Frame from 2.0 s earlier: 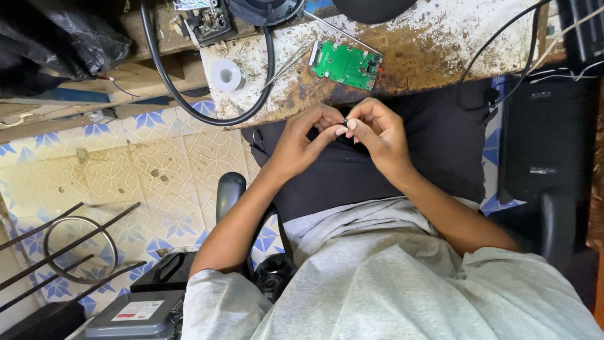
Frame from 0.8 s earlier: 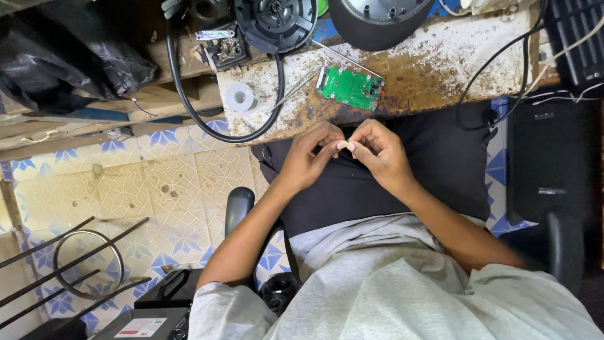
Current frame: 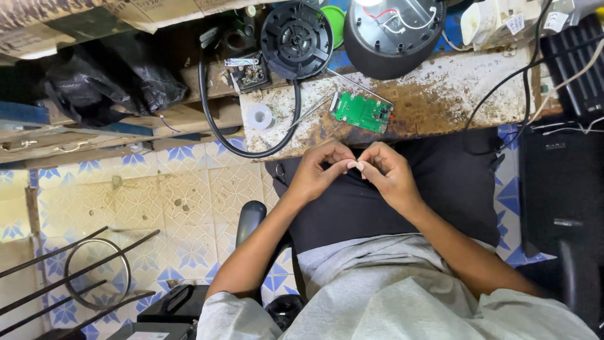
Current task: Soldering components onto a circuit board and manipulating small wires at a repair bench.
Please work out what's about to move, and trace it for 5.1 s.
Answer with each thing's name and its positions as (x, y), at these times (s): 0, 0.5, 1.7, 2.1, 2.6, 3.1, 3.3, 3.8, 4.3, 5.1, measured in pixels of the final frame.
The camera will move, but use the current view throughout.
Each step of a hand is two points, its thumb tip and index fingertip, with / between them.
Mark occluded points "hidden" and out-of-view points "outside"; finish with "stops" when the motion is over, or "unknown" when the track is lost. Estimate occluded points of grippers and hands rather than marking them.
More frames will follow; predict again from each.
green circuit board: (361, 112) (361, 112) (361, 112) (361, 112) (361, 112) (358, 108) (356, 108) (353, 116) stops
tiny metal component: (356, 162) (354, 162) (355, 163) (352, 161) (354, 142) (355, 124) (356, 123) (359, 128) (355, 130) (353, 131)
left hand: (356, 162)/(354, 159) (354, 163)/(353, 157) (353, 163)/(352, 159) (351, 160)/(351, 157) (343, 150)/(346, 140) (347, 147)/(349, 117) (343, 149)/(349, 119) (340, 151)/(348, 127) (340, 149)/(347, 132) (343, 150)/(346, 134)
right hand: (360, 162)/(359, 162) (359, 163)/(358, 163) (359, 163)/(358, 163) (357, 162)/(355, 154) (359, 144)/(359, 138) (357, 123)/(361, 120) (356, 121)/(360, 121) (362, 125)/(359, 124) (357, 127)/(358, 128) (354, 128)/(355, 128)

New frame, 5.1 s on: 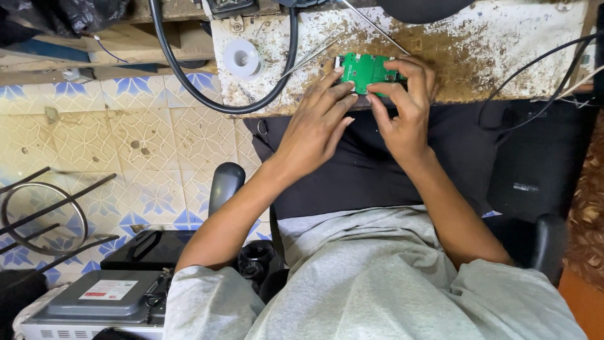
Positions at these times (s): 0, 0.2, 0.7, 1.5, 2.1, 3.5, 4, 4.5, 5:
tiny metal component: (367, 93) (366, 93) (368, 92) (367, 93) (366, 93) (359, 125) (343, 119) hidden hidden
left hand: (353, 118)/(359, 97) (353, 118)/(358, 96) (353, 118)/(358, 97) (354, 119)/(358, 98) (352, 120)/(356, 99) (357, 121)/(361, 114) (339, 108)/(341, 100) (314, 95)/(316, 88) (307, 101)/(312, 94)
right hand: (368, 89)/(370, 89) (368, 88)/(370, 89) (369, 89)/(371, 89) (372, 90)/(370, 88) (370, 89)/(368, 89) (359, 123)/(361, 121) (342, 124)/(347, 118) outside outside

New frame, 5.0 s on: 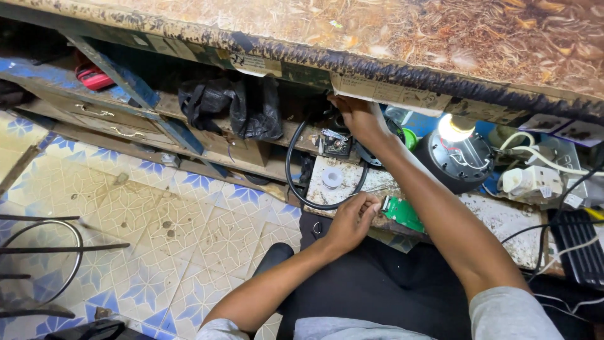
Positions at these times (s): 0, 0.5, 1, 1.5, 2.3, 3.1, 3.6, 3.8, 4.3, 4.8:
tiny metal component: hidden hidden hidden hidden (399, 250) (412, 252) (414, 253) (414, 252) (415, 248) (405, 244)
metal tweezers: hidden hidden (400, 247) (413, 250) (412, 254) (418, 260) (419, 261) (419, 260) (421, 260) (415, 255)
left hand: (377, 205)/(379, 203) (368, 195)/(373, 198) (390, 216)/(392, 219) (393, 224)/(397, 220) (397, 247)/(395, 240) (412, 252)/(411, 240) (413, 252)/(412, 247) (413, 251)/(413, 246) (414, 249)/(413, 245) (402, 243)/(404, 237)
right hand: (337, 105)/(334, 102) (442, 196)/(435, 189) (413, 253)/(404, 248) (414, 253)/(409, 241) (419, 262)/(413, 251) (418, 262)/(414, 255) (419, 262)/(415, 257) (420, 261)/(416, 255) (420, 259)/(418, 253) (417, 262)/(414, 251)

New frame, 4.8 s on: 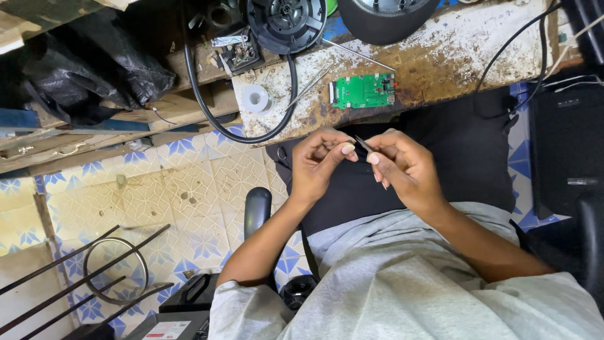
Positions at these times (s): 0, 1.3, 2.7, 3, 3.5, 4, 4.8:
tiny metal component: (352, 144) (356, 148) (366, 148) stops
metal tweezers: (370, 150) (370, 152) (389, 146) (390, 148) (383, 149) (376, 150) (382, 152)
left hand: (348, 145)/(349, 137) (358, 150)/(357, 145) (360, 151)/(364, 145) stops

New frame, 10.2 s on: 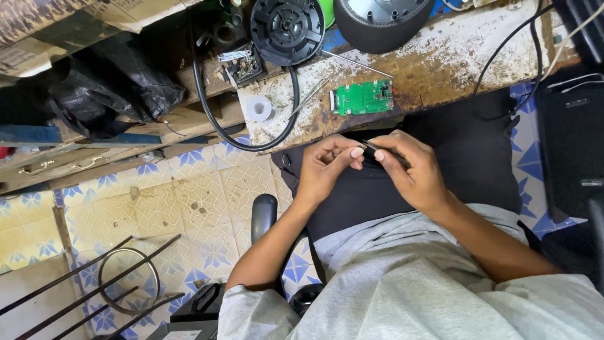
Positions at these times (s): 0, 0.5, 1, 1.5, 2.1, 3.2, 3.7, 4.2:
left hand: (357, 151)/(360, 144) (357, 151)/(360, 143) (361, 151)/(363, 145) (363, 152)/(365, 146) (364, 153)/(365, 151) stops

